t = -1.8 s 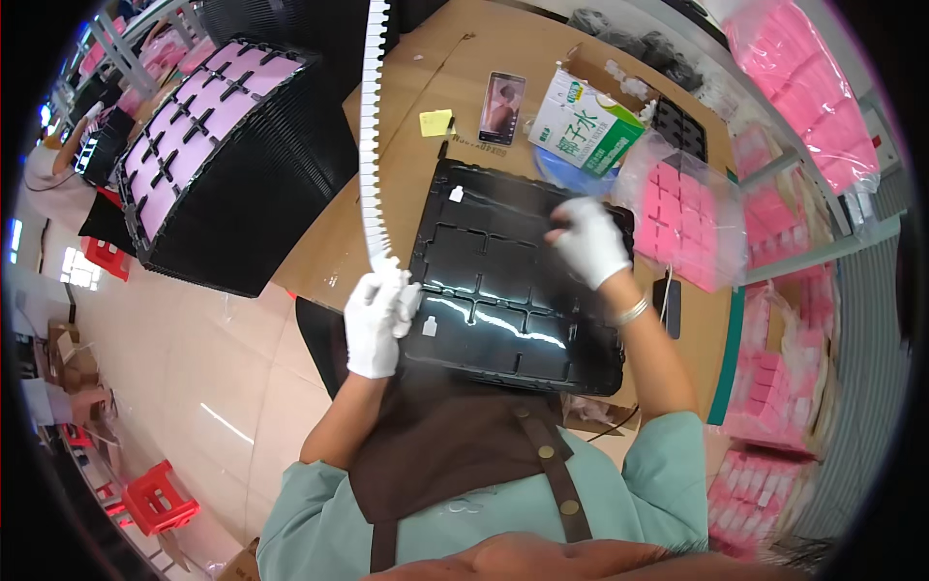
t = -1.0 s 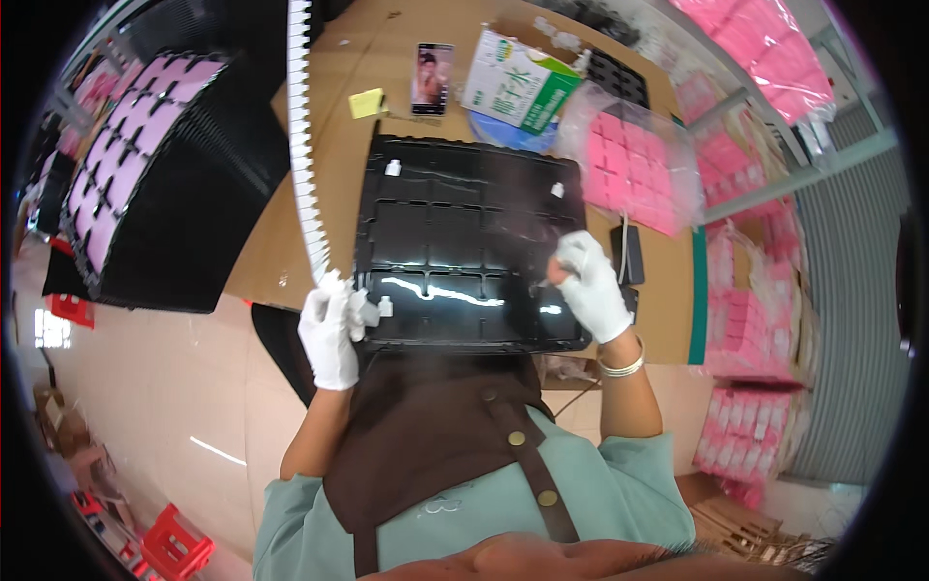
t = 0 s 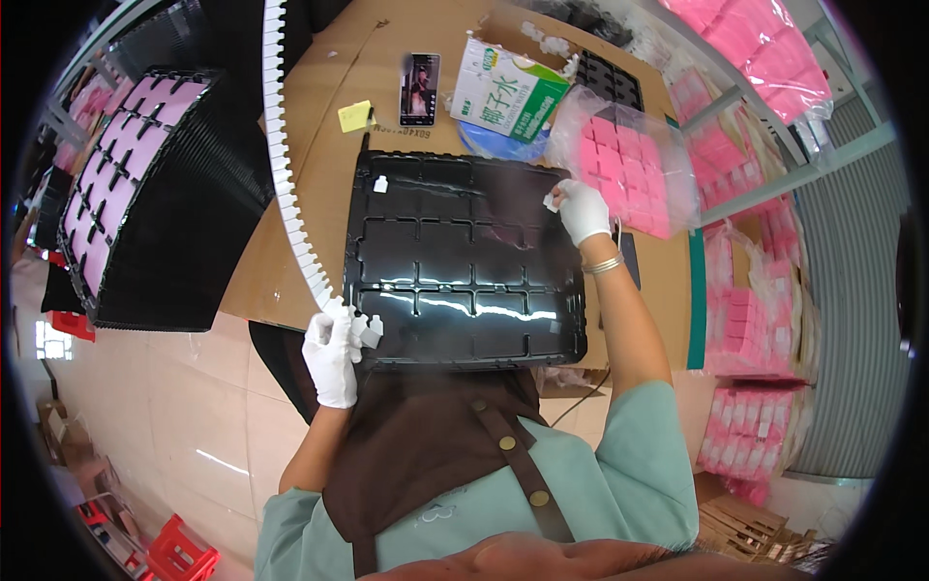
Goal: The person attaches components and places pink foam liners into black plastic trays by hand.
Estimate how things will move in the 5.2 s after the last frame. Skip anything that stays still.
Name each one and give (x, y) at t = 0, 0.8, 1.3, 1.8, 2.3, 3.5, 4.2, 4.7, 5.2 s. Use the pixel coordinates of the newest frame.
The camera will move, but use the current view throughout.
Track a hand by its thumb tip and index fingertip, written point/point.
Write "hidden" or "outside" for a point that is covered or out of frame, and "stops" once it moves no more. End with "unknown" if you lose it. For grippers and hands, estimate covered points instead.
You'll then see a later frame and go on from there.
long strip of white adhesive tabs: (280, 167) (248, 163) (170, 200) (183, 206) (193, 226) (323, 58) stops
left hand: (340, 309)/(348, 315) (344, 314)/(350, 319) (291, 330)/(298, 328) (302, 327)/(309, 324) (304, 328)/(312, 328) (297, 333)/(264, 320) (254, 339)/(242, 331) (261, 263)/(263, 251) (331, 209)/(347, 212)
right hand: (561, 198)/(559, 196) (540, 181)/(538, 181) (404, 174)/(400, 178) (400, 182)/(397, 183) (407, 236)/(399, 238) (394, 288)/(402, 278) (601, 134)/(601, 134) (626, 178)/(624, 175) (642, 190)/(638, 183)

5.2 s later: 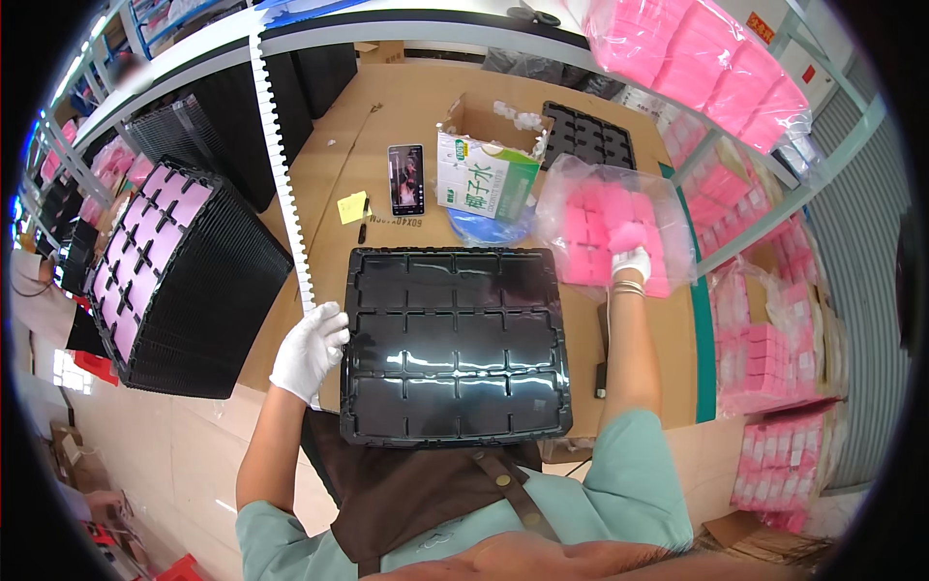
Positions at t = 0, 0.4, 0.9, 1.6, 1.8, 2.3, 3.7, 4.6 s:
black plastic tray: (454, 343) (454, 343) (454, 343) (454, 343) (454, 343) (454, 343) (453, 343) (128, 259)
pink foam liner sheet: (610, 225) (608, 201) (488, 341) (455, 343) (454, 343) (450, 342) (447, 347) (127, 260)
left hand: (322, 307)/(338, 309) (373, 294)/(400, 301) (369, 310)/(416, 329) (376, 337)/(372, 323) (374, 350)/(362, 329) (427, 321)/(413, 283) (368, 426)/(364, 413) (97, 358)/(99, 357)
right hand: (634, 245)/(630, 239) (653, 215)/(648, 209) (440, 385)/(438, 377) (547, 322)/(550, 316) (542, 318)/(547, 310) (488, 323)/(497, 288) (544, 413)/(562, 387) (444, 405)/(439, 372)

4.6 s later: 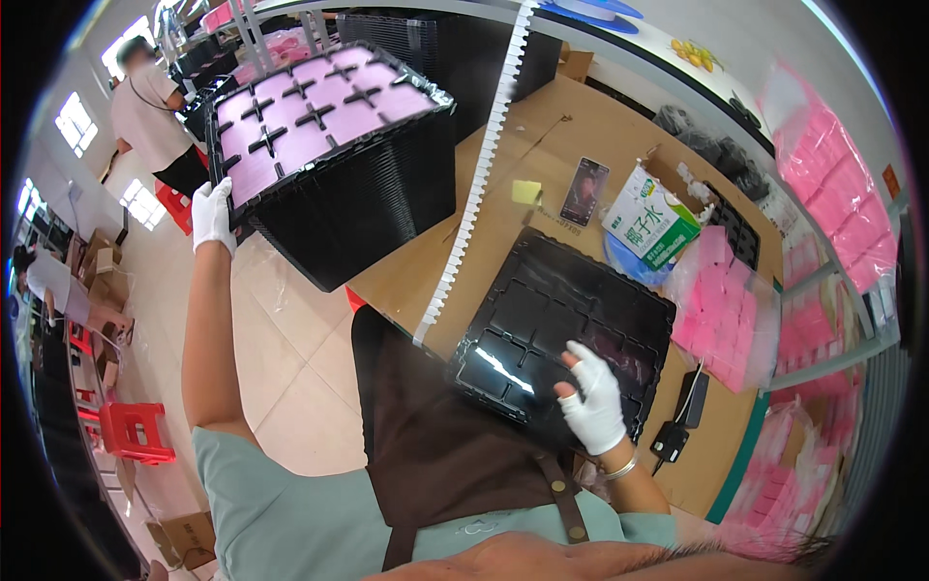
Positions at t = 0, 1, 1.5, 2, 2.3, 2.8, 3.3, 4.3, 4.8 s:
long strip of white adhesive tabs: (483, 167) (492, 201) (451, 193) (438, 197) (438, 194) (449, 197) (446, 207) (437, 221) (453, 213)
small white adhesive tab: hidden hidden (452, 305) (522, 272) (539, 268) (535, 261) stops
small white adhesive tab: hidden hidden hidden hidden hidden (451, 301) (453, 308) (484, 357) (484, 357)
left hand: (231, 175)/(230, 177) (466, 285)/(454, 277) (447, 247)/(449, 251) (428, 262)/(434, 268) (431, 267)/(436, 273) (438, 267)/(442, 266) (437, 271)/(445, 271) (429, 281)/(434, 281) (457, 285)/(464, 279)
right hand: (560, 387)/(571, 357) (542, 375)/(542, 364) (453, 317)/(458, 309) (526, 278)/(531, 275) (542, 267)/(547, 258) (455, 316)/(457, 312) (458, 320)/(459, 315) (471, 328)/(477, 313) (495, 333)/(499, 327)

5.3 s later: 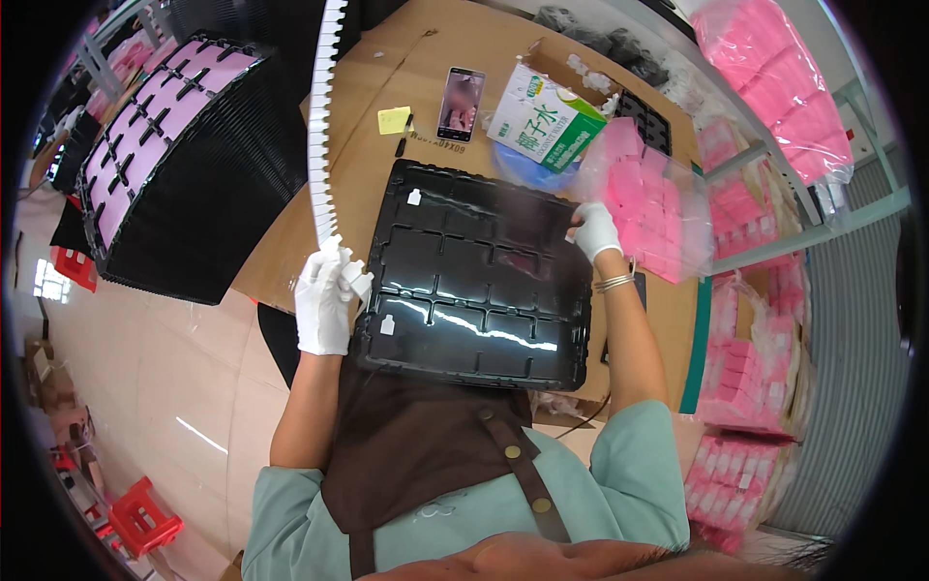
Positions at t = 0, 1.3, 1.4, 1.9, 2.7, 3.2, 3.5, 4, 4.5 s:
long strip of white adhesive tabs: (318, 145) (305, 165) (329, 167) (310, 153) (302, 144) (290, 158) (282, 165) (283, 185) (283, 193)
left hand: (335, 256)/(340, 242) (323, 260)/(330, 242) (330, 258)/(339, 242) (322, 260)/(330, 247) (317, 260)/(325, 253) (324, 266)/(333, 261) stops
right hand: (573, 236)/(578, 224) (570, 349)/(570, 344) (569, 349)/(568, 345) (588, 262)/(583, 259) (585, 233)/(583, 231) (438, 191)/(434, 189) (431, 193)/(429, 195) (417, 295)/(409, 292) (410, 325)/(405, 326)

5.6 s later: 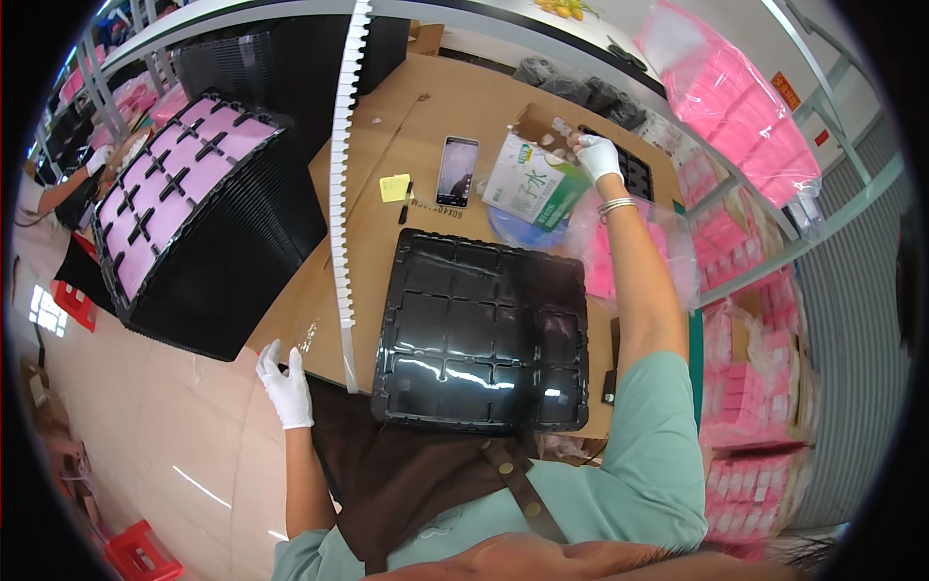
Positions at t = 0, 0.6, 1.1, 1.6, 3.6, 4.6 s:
pink foam liner sheet: (636, 254) (626, 235) (626, 259) (530, 262) (484, 333) (477, 324)
left hand: (292, 356)/(274, 345) (337, 315)/(337, 306) (617, 253)/(604, 254) (477, 238)/(492, 241) (455, 312)/(448, 274) (426, 433)/(409, 380)
right hand: (574, 146)/(571, 140) (615, 239)/(627, 235) (629, 271)/(626, 261) (620, 275)/(571, 255) (512, 324)/(529, 287) (522, 438)/(556, 387)

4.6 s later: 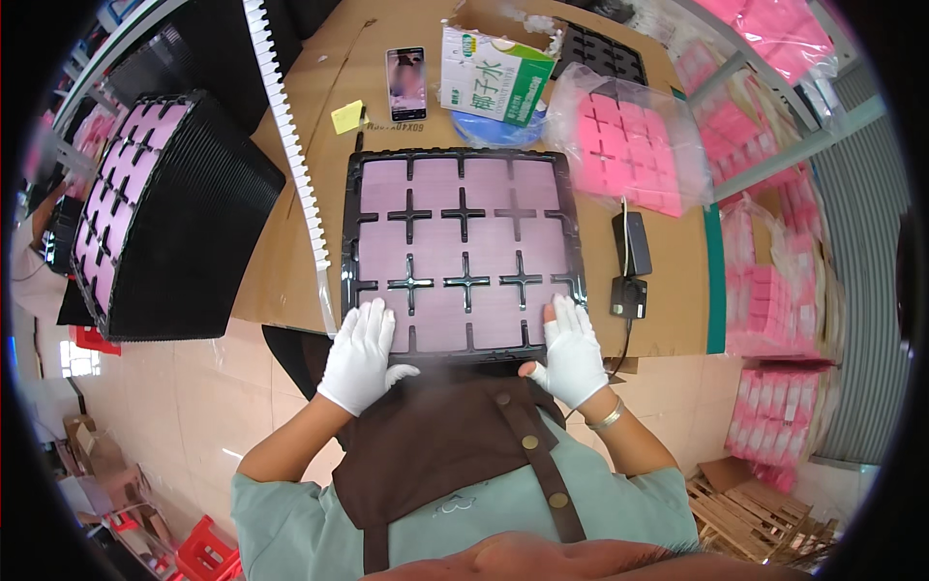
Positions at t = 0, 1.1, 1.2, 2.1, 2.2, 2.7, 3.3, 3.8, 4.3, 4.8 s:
long strip of white adhesive tabs: (295, 160) (295, 160) (295, 160) (272, 189) (271, 192) (260, 206) (259, 170) stops
black plastic tray: (463, 250) (463, 250) (463, 250) (463, 250) (463, 250) (463, 250) (464, 247) (158, 148) (134, 175) (125, 186)
pink foam liner sheet: (463, 250) (463, 250) (463, 250) (463, 250) (463, 250) (463, 250) (465, 246) (152, 152) (131, 177) (121, 189)
left hand: (415, 369)/(387, 315) (303, 350)/(302, 346) (299, 357)/(300, 353) (322, 348)/(321, 346) (324, 347)/(322, 345) (328, 346)/(325, 343) (361, 311)/(346, 305) (102, 307)/(95, 289) (101, 292)/(107, 289) (115, 297)/(107, 298)
right hand: (520, 367)/(555, 306) (381, 333)/(372, 343) (380, 341)/(374, 351) (382, 323)/(383, 322) (389, 311)/(382, 319) (411, 322)/(385, 315) (591, 281)/(592, 281) (609, 248)/(605, 230) (556, 245)/(558, 227) (583, 237)/(589, 216)

